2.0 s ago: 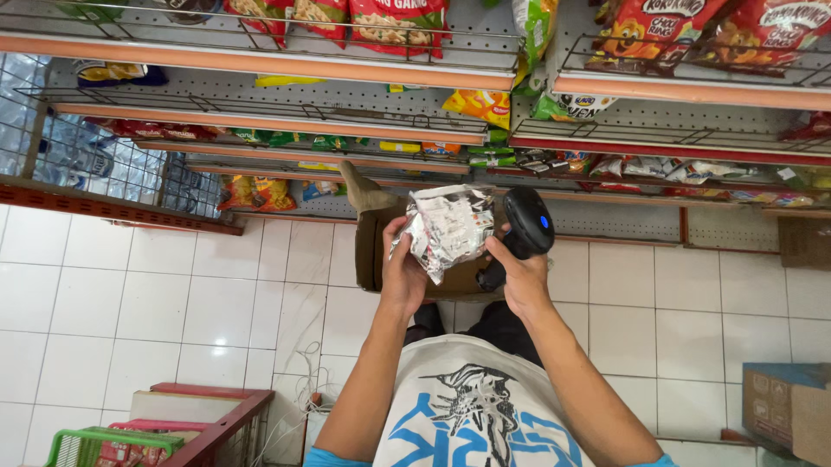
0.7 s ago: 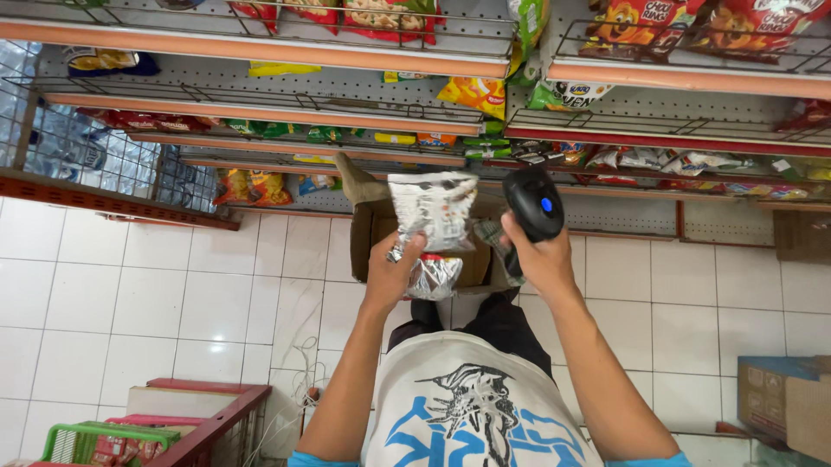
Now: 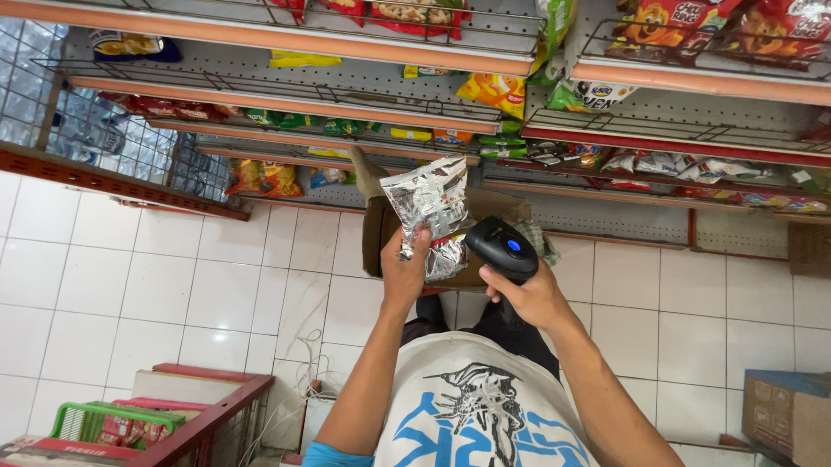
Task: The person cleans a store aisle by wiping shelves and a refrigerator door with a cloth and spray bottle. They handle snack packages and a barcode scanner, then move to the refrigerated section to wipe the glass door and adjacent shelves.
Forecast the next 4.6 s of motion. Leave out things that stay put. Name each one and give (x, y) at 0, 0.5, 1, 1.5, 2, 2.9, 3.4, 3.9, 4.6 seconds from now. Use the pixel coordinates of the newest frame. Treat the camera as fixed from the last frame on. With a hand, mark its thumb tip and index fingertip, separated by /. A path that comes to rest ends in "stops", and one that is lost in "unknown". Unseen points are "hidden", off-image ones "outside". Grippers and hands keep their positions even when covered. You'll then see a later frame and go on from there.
Koko Krunch snack packet with silver back: (445, 257) (441, 251) (467, 258) (463, 259) (460, 245) (418, 243) (434, 257) (493, 240) (784, 305)
Koko Krunch snack packet with silver back: (427, 197) (396, 191) (440, 219) (454, 217) (443, 209) (396, 219) (408, 240) (473, 215) (704, 311)
black barcode scanner: (503, 254) (507, 235) (518, 214) (511, 225) (510, 233) (488, 250) (452, 248) (404, 235) (404, 235)
green checkered cloth: (545, 250) (545, 250) (545, 250) (545, 250) (545, 250) (545, 250) (545, 250) (576, 228) outside
left hand: (427, 232)/(427, 224) (398, 229)/(413, 216) (413, 234)/(441, 240) (453, 251)/(459, 250) (461, 250)/(452, 242) (419, 243)/(406, 243) (427, 258)/(424, 265) (487, 244)/(480, 245) (709, 333)/(709, 325)
right hand: (483, 273)/(487, 271) (469, 256)/(483, 237) (492, 242)/(502, 219) (484, 255)/(496, 227) (498, 245)/(514, 229) (477, 251)/(482, 254) (467, 242)/(473, 243) (552, 250)/(561, 255) (788, 365)/outside

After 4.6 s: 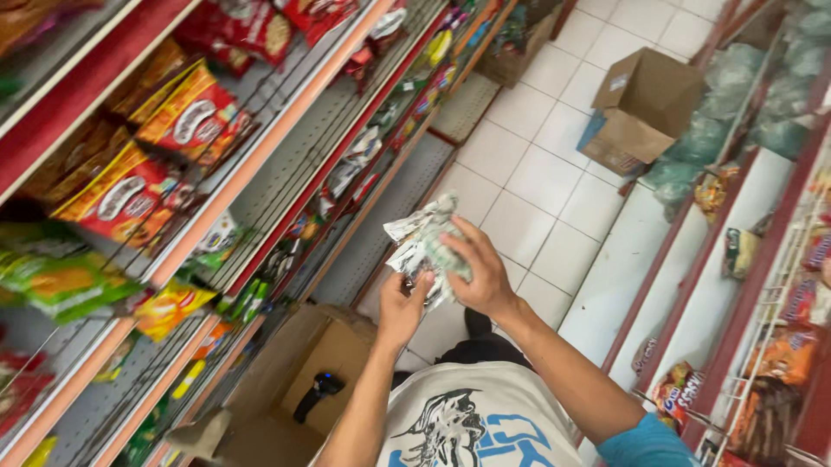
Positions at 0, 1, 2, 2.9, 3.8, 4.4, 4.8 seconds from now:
Koko Krunch snack packet with silver back: (418, 231) (542, 163) (514, 190) (409, 224) (322, 240) (191, 116) (165, 102)
Koko Krunch snack packet with silver back: (413, 270) (504, 222) (487, 242) (411, 291) (356, 302) (260, 208) (234, 163)
green checkered cloth: (445, 246) (557, 200) (540, 183) (493, 213) (403, 238) (269, 151) (225, 114)
left hand: (429, 278)/(428, 270) (500, 202)/(514, 196) (488, 219)/(498, 215) (403, 269)/(408, 261) (306, 274)/(333, 253) (213, 190)/(228, 179) (183, 151)/(169, 131)
right hand: (451, 264)/(446, 236) (547, 215)/(544, 177) (542, 198)/(533, 179) (483, 187)/(464, 180) (368, 229)/(354, 206) (258, 125)/(254, 104) (219, 120)/(196, 90)

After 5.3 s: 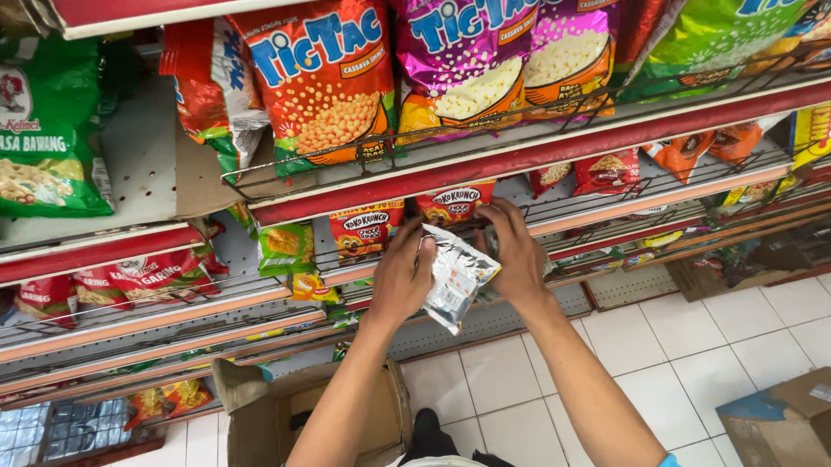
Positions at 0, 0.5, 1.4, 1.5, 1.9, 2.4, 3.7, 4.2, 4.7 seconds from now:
Koko Krunch snack packet with silver back: (454, 276) (446, 283) (481, 282) (483, 287) (470, 221) (460, 204) (465, 206) (464, 206) hidden
green checkered cloth: (488, 246) (521, 260) (477, 354) (483, 358) (491, 298) (492, 269) (506, 275) (485, 297) (323, 451)
left hand: (428, 241)/(426, 230) (416, 254)/(419, 249) (487, 345)/(468, 289) (470, 318)/(456, 283) (439, 251)/(410, 232) (438, 230)/(438, 210) (456, 243)/(448, 200) (474, 318)/(451, 279) (323, 466)/(315, 446)
right hand: (477, 235)/(482, 209) (502, 245)/(507, 227) (475, 328)/(478, 310) (482, 312)/(485, 302) (491, 254)/(506, 244) (486, 226)/(488, 199) (487, 232)/(489, 205) (487, 277)/(490, 262) (325, 459)/(324, 437)

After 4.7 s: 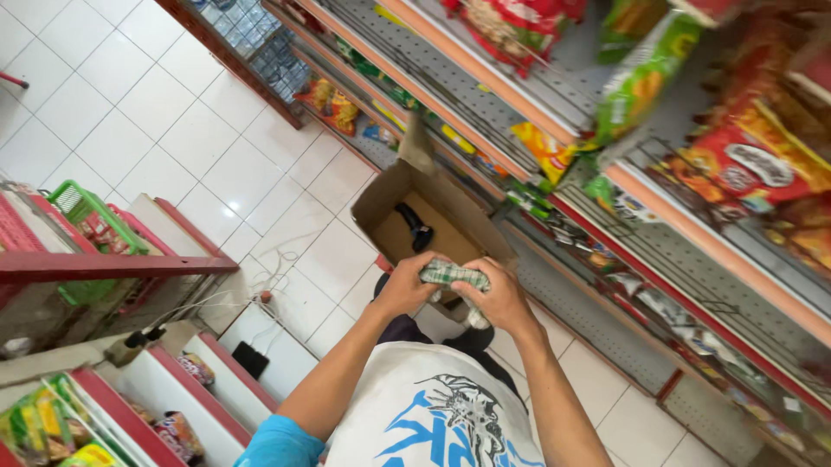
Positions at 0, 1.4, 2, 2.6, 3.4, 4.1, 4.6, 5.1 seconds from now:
black barcode scanner: (415, 227) (415, 227) (415, 227) (415, 227) (415, 227) (415, 227) (415, 227) (436, 219)
green checkered cloth: (456, 278) (455, 189) (464, 192) (464, 192) (458, 191) (448, 205) (418, 229) (427, 225)
beige cloth: (417, 143) (353, 151) (400, 196) (449, 269) (377, 180) hidden hidden (394, 208)
blue spray bottle: hidden (387, 157) (427, 239) (491, 323) (369, 230) (372, 212) (380, 204) (369, 217)
left hand: (444, 285)/(449, 265) (334, 171)/(336, 162) (376, 186)/(386, 186) (417, 253)/(430, 254) (374, 222)/(374, 207) (380, 200)/(374, 201) (386, 196)/(381, 205) (372, 205)/(374, 207)
right hand: (456, 285)/(466, 271) (444, 217)/(448, 199) (410, 251)/(445, 223) (477, 337)/(505, 303) (450, 220)/(468, 200) (429, 236)/(437, 230) (409, 235)/(409, 217) (420, 234)/(436, 220)

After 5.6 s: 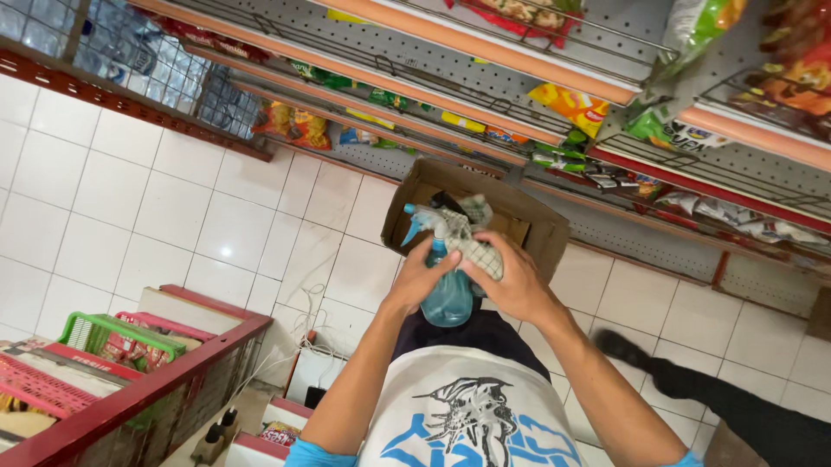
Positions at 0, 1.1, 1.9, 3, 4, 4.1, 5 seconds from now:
black barcode scanner: (449, 210) (726, 244) outside outside outside outside outside
green checkered cloth: (471, 244) (778, 241) outside outside outside outside outside
beige cloth: (454, 224) hidden hidden outside outside outside outside
blue spray bottle: (444, 284) (706, 282) outside outside outside outside outside
left hand: (457, 255)/(454, 238) (740, 253)/(710, 240) outside outside outside outside outside
right hand: (466, 267)/(477, 238) (797, 262)/outside outside outside outside outside outside

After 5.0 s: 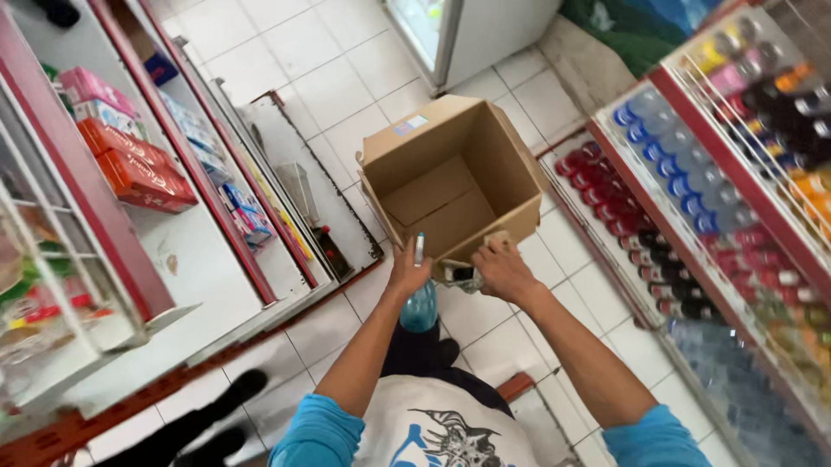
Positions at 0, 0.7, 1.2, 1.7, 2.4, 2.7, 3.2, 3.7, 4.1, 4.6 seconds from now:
black barcode scanner: (461, 274) (498, 177) (562, 93) (585, 64) outside outside outside outside outside outside
green checkered cloth: (467, 280) (501, 184) (557, 99) (581, 68) outside outside outside outside outside outside
beige cloth: (497, 241) (536, 149) (596, 70) (568, 56) outside outside outside outside outside outside
blue spray bottle: (418, 298) (451, 212) (521, 116) (542, 88) outside outside outside outside outside outside
open cardboard box with white label: (448, 184) (481, 121) (539, 61) (548, 58) (548, 58) (548, 58) (548, 58) hidden hidden hidden
left hand: (431, 257)/(413, 231) (453, 172)/(445, 165) (526, 84)/(512, 71) (543, 68)/(541, 60) outside outside outside outside outside outside
right hand: (484, 280)/(477, 259) (512, 183)/(510, 160) (569, 106)/(573, 77) (581, 77)/(594, 56) outside outside outside outside outside outside

